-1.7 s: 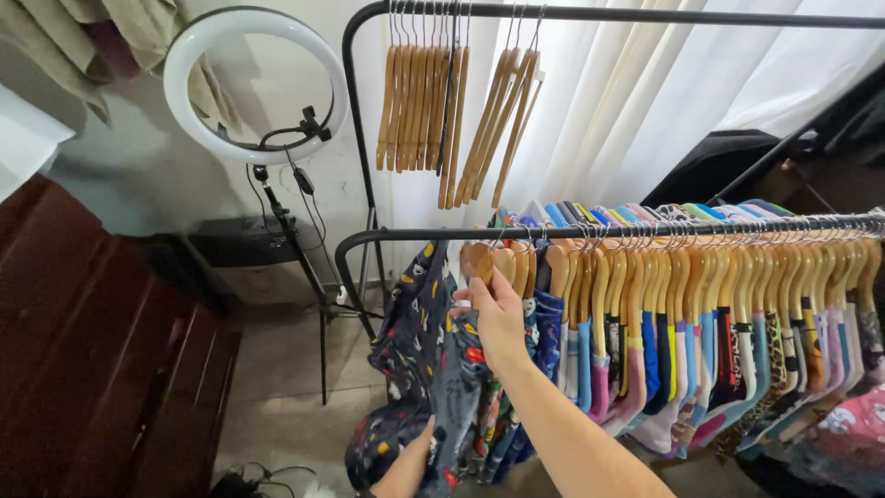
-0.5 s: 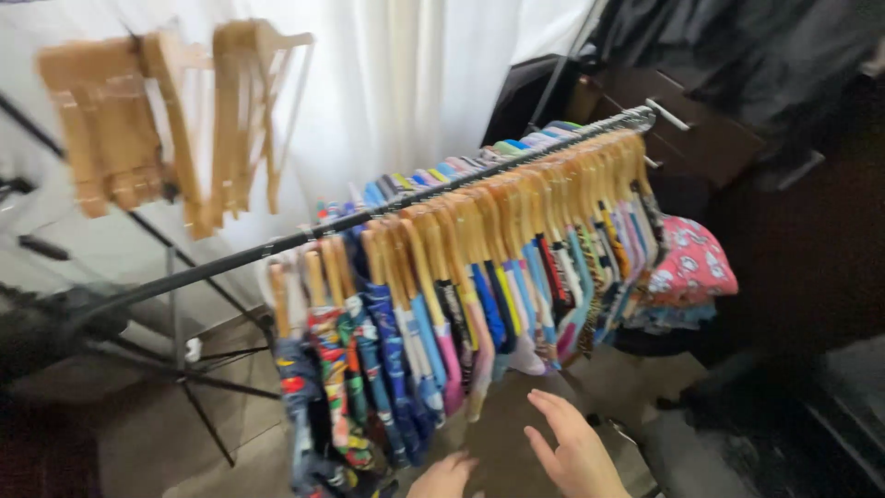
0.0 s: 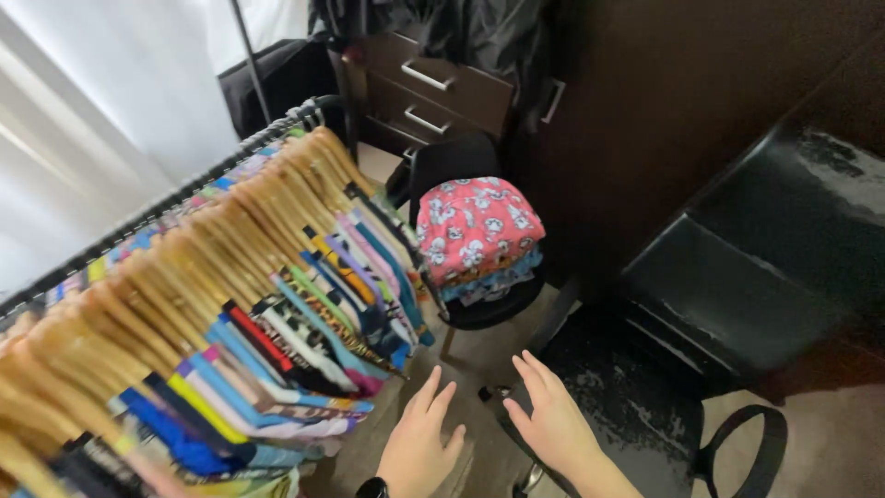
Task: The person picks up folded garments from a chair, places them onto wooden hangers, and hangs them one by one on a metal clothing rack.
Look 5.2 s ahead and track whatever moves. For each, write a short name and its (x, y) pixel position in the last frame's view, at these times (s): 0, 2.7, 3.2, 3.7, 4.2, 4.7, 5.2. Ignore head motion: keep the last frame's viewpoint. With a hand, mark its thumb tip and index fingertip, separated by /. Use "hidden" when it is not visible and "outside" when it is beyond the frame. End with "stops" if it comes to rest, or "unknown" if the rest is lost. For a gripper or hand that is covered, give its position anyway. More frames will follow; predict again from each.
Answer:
pink cat-print garment: (474, 221) (352, 391) outside outside outside outside outside
left hand: (460, 426)/(451, 376) (420, 425)/(358, 373) outside outside outside outside outside
right hand: (507, 398)/(518, 352) (523, 386)/(492, 334) (270, 495)/(230, 441) outside (199, 415)/(225, 387) outside (54, 381)/(34, 399)

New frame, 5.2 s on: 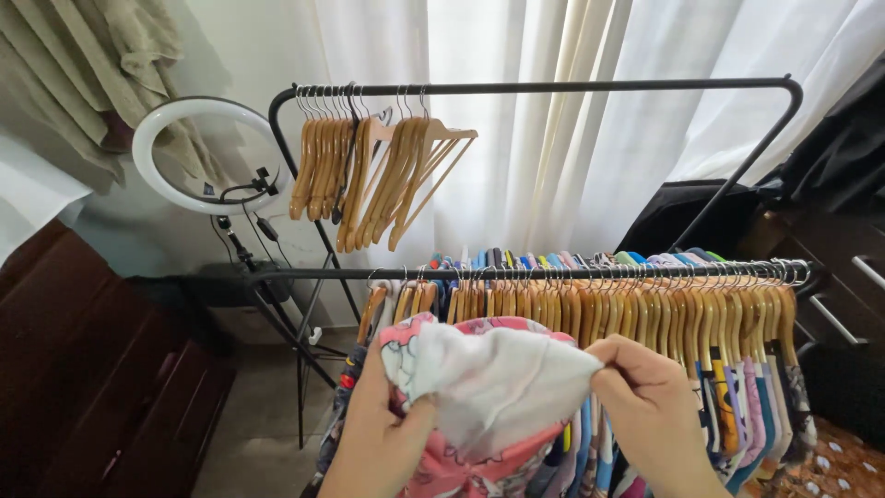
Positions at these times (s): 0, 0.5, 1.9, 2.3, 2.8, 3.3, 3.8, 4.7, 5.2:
pink cat-print garment: (484, 401) (421, 382) (405, 359) (408, 357) (392, 370) (417, 423) (425, 442) (589, 468) (542, 471)
wooden hanger: (429, 163) (429, 163) (417, 149) (431, 134) (537, 204) (539, 392) (582, 462) (664, 365) outside
left hand: (432, 398)/(421, 325) (401, 387)/(407, 336) (406, 379)/(374, 329) (404, 373)/(385, 322) (379, 356)/(377, 319) (412, 435)/(430, 377) (430, 430)/(432, 370) (542, 453)/(539, 427) (557, 400)/(559, 409)
right hand: (595, 369)/(581, 370) (452, 384)/(497, 310) (407, 163)/(410, 169) (426, 139)/(426, 147) (547, 274)/(538, 258) (499, 439)/(532, 400) outside/(572, 472) (655, 441)/(666, 367) outside

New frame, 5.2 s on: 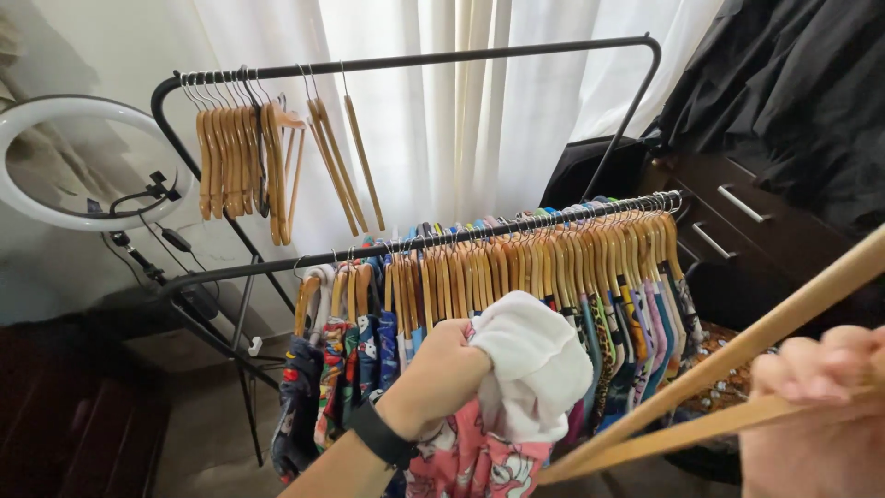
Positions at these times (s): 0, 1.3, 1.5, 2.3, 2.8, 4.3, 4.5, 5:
pink cat-print garment: (505, 408) (500, 416) (545, 448) (478, 392) (509, 409) outside outside (233, 416)
wooden hanger: (761, 353) (614, 486) (592, 375) (457, 259) (347, 282) hidden (74, 487) (232, 329)
left hand: (507, 345)/(510, 354) (469, 358)/(469, 326) (541, 373)/(507, 359) (368, 352)/(334, 351) (269, 368)/(227, 371) outside (95, 433)/(73, 403) (266, 458)/(286, 450)
right hand: outside/(849, 354) (643, 472)/(617, 461) (609, 386)/(595, 365) (635, 381)/(625, 346) (784, 256)/(748, 269) unknown

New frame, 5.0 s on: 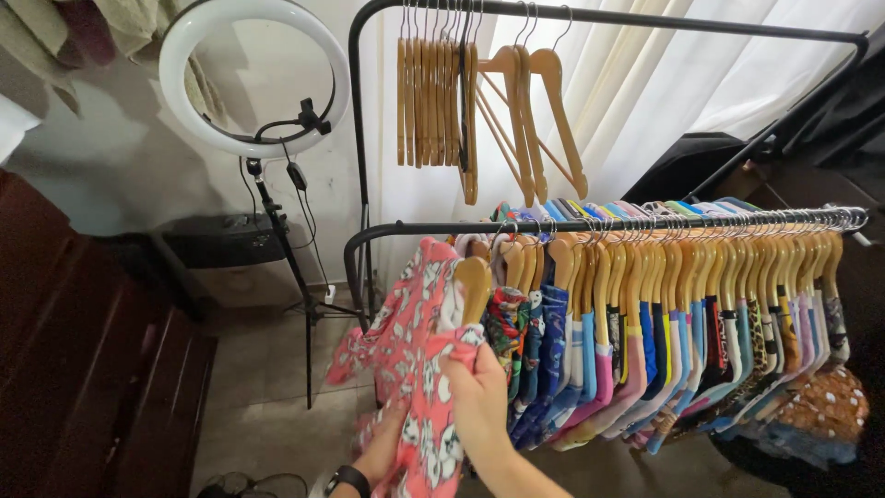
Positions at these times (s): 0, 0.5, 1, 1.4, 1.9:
pink cat-print garment: (415, 367) (440, 344) (450, 328) (699, 420) (699, 420)
wooden hanger: (473, 286) (493, 267) (475, 271) (493, 280) (493, 280)
left hand: (401, 407)/(407, 400) (430, 400)/(439, 391) (458, 416)/(449, 401) (514, 353)/(473, 309) (780, 483)/(796, 433)
right hand: (444, 359)/(441, 345) (480, 320)/(486, 322) (465, 356)/(472, 334) (598, 439)/(599, 422) outside

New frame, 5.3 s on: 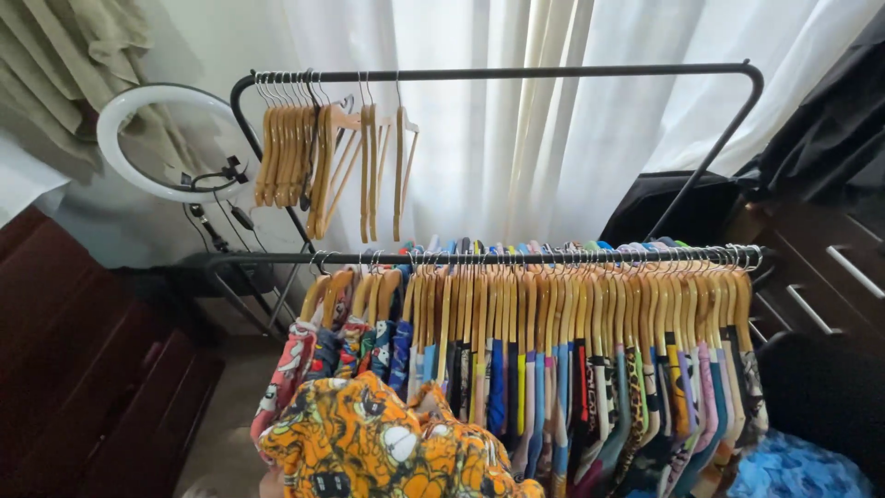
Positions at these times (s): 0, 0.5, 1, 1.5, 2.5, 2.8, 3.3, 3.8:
orange Garfield-print garment: hidden (317, 456) (335, 414) (269, 416) (388, 299) (369, 294) (379, 295) (495, 248)
wooden hanger: (401, 166) (401, 166) (401, 166) (401, 166) (438, 159) (447, 132) (529, 160) (710, 89)

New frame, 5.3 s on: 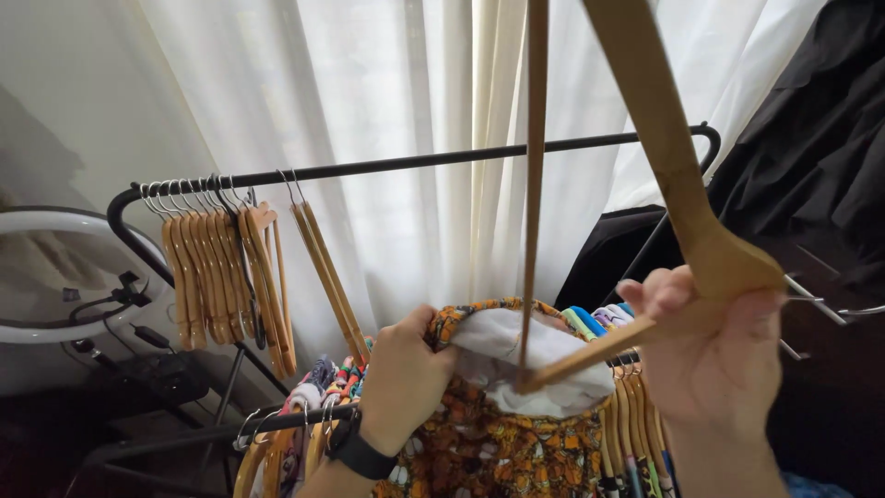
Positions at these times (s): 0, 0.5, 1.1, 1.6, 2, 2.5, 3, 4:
orange Garfield-print garment: (505, 415) (473, 394) (456, 381) (521, 366) (462, 429) (385, 436) (382, 451) (395, 464)
wooden hanger: (698, 256) (530, 309) (562, 381) (582, 377) (463, 364) (347, 352) (310, 352) (351, 270)
left hand: (452, 342)/(442, 330) (412, 290)/(421, 279) (363, 297)/(372, 285) (523, 291)/(525, 235) (408, 426)/(403, 385) (248, 421)/(233, 391) (217, 418)/(202, 381) (216, 405)/(217, 388)
right hand: (775, 303)/(711, 288) (583, 325)/(555, 317) (597, 394)/(584, 389) (549, 426)/(534, 413) (493, 387)/(473, 379) (551, 485)/(525, 482) (533, 457)/(516, 451) (619, 343)/(659, 306)

